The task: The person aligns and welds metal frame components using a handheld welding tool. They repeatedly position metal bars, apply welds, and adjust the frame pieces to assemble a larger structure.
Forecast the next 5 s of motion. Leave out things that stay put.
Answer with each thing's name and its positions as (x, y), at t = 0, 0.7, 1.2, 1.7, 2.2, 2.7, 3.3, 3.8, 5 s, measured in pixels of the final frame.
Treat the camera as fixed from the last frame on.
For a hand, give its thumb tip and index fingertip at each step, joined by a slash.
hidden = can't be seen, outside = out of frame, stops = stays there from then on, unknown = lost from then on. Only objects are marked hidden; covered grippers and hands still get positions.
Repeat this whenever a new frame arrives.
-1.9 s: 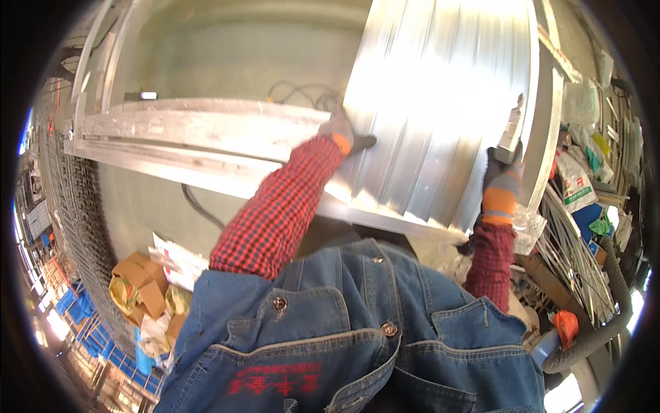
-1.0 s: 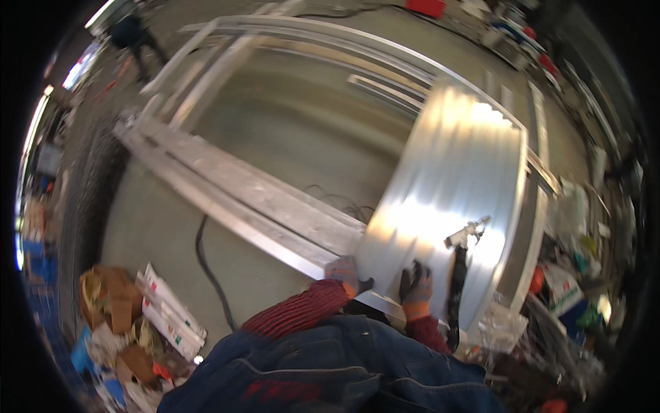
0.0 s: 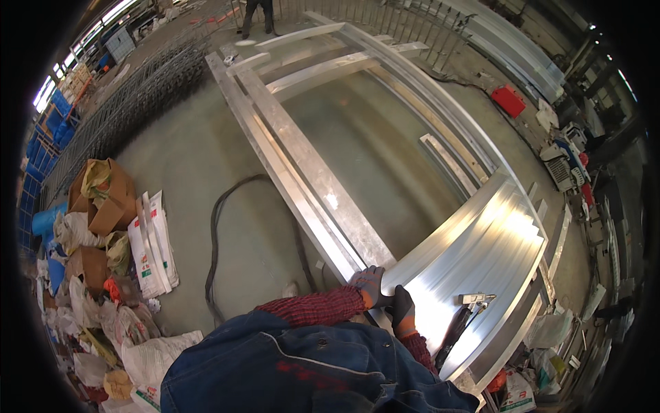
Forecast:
long aluminum slat: (450, 232) (340, 174) (252, 96) (258, 54) (270, 55) (269, 50) (266, 51) (270, 55) (286, 47)
left hand: (395, 298)/(381, 271) (259, 250)/(251, 219) (216, 221)/(199, 203) (210, 149)/(201, 137) (218, 88)/(220, 86) (254, 68)/(254, 69) (255, 73)/(255, 73) stops
right hand: (395, 289)/(392, 289) (308, 209)/(306, 210) (228, 165)/(232, 168) (229, 106)/(235, 110) (254, 75)/(258, 81) (267, 64)/(269, 71) (262, 72)/(263, 78) stops

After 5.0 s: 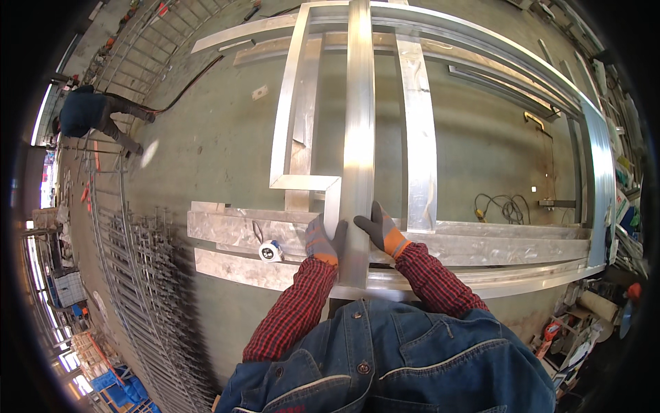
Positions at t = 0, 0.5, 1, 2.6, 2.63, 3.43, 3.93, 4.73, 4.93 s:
left hand: (344, 224)/(328, 216) (336, 220)/(332, 218) stops

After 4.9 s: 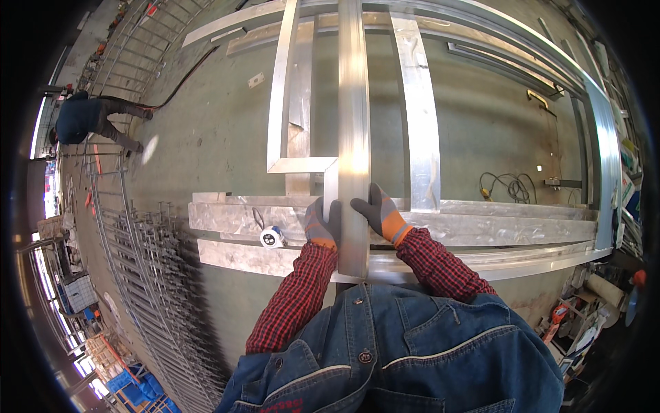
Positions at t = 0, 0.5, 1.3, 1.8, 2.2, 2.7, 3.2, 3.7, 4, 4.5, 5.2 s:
long aluminum slat: (354, 124) (355, 126) (349, 163) (344, 167) (341, 167) (342, 168) (343, 169) (345, 157) (348, 146) (349, 105) (326, 93)
left hand: (337, 203)/(331, 200) (338, 202)/(329, 199) (329, 202)/(321, 199) (334, 200)/(326, 200) (336, 195)/(327, 200) (338, 195)/(329, 200) (338, 195)/(328, 200) (338, 195)/(325, 192) (347, 206)/(326, 187) (363, 218)/(330, 189) (349, 213)/(315, 185)
right hand: (353, 201)/(361, 194) (356, 202)/(359, 188) (351, 200)/(352, 191) (344, 200)/(350, 191) (342, 199)/(349, 191) (344, 198)/(348, 189) (342, 200)/(351, 190) (344, 196)/(352, 191) (345, 196)/(351, 190) (346, 194)/(353, 188) (398, 235)/(400, 228)

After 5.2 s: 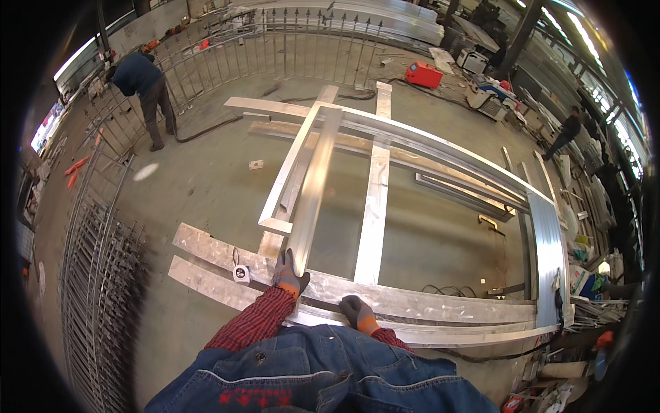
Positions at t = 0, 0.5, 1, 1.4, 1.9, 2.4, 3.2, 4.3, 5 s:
long aluminum slat: (315, 186) (295, 187) (292, 192) (294, 177) (267, 204) (267, 204) (267, 204) (298, 198) (418, 278)
left hand: (306, 275)/(286, 248) (299, 262)/(279, 237) (290, 262)/(272, 237) (292, 263)/(271, 233) (256, 242)/(256, 223) (249, 389)/(259, 377) (288, 253)/(289, 234) (301, 243)/(285, 235) (416, 315)/(399, 299)
right hand: (341, 304)/(343, 301) (349, 319)/(357, 312) (341, 326)/(352, 318) (339, 323)/(351, 317) (341, 327)/(353, 318) (345, 328)/(356, 318) (347, 329)/(357, 318) (342, 327)/(353, 316) (386, 374)/(415, 353)

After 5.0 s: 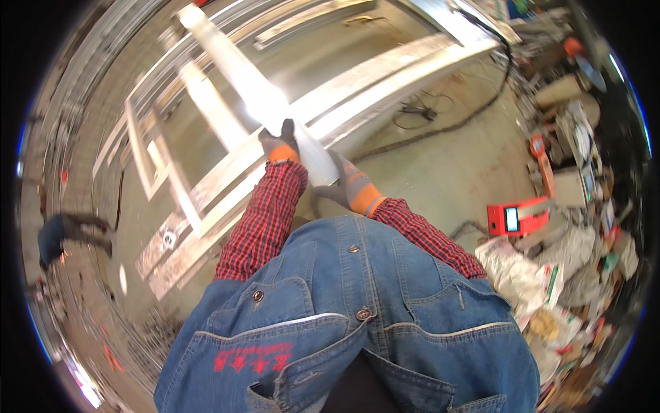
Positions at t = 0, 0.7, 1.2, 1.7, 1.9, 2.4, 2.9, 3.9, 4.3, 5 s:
long aluminum slat: (260, 98) (413, 50) (420, 31) (424, 19) (432, 21) (430, 12) (412, 6) (404, 6) (405, 6) (402, 13)
left hand: (290, 122)/(269, 127) (422, 101)/(414, 103) (432, 71)/(421, 74) (442, 51)/(433, 55) (447, 48)/(441, 53) (443, 34)/(441, 40) (445, 34)/(420, 38) (436, 39)/(415, 38) (438, 39)/(417, 38) (435, 39)/(411, 37)
right hand: (314, 192)/(332, 151) (412, 166)/(438, 151) (436, 122)/(446, 112) (465, 93)/(462, 86) (477, 85)/(467, 83) (472, 63)/(466, 66) (452, 55)/(449, 56) (459, 54)/(458, 60) (458, 55)/(457, 62) (456, 62)/(457, 68)

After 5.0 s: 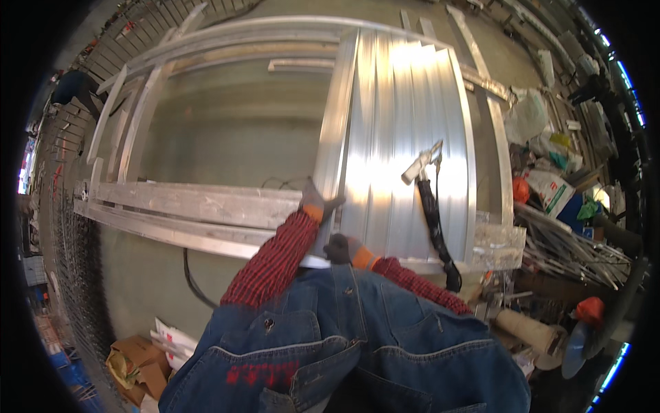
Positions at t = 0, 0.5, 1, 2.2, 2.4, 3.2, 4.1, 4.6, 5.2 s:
long aluminum slat: (333, 134) (332, 153) (332, 161) (335, 142) (335, 142) (335, 142) (333, 159) (332, 161) (332, 168)
left hand: (339, 198)/(308, 175) (341, 200)/(316, 184) (345, 202)/(322, 182) (321, 219)/(300, 208) (311, 253)/(305, 247) (315, 255)/(304, 251) (342, 206)/(306, 183) (346, 199)/(321, 187) (347, 200)/(323, 185)
right hand: (325, 247)/(329, 252) (346, 272)/(352, 268) (345, 274)/(352, 269) (326, 250)/(335, 256) (325, 249)/(334, 253) (326, 251)/(329, 249) (338, 260)/(347, 251) (341, 269)/(351, 263) (342, 270)/(348, 269)

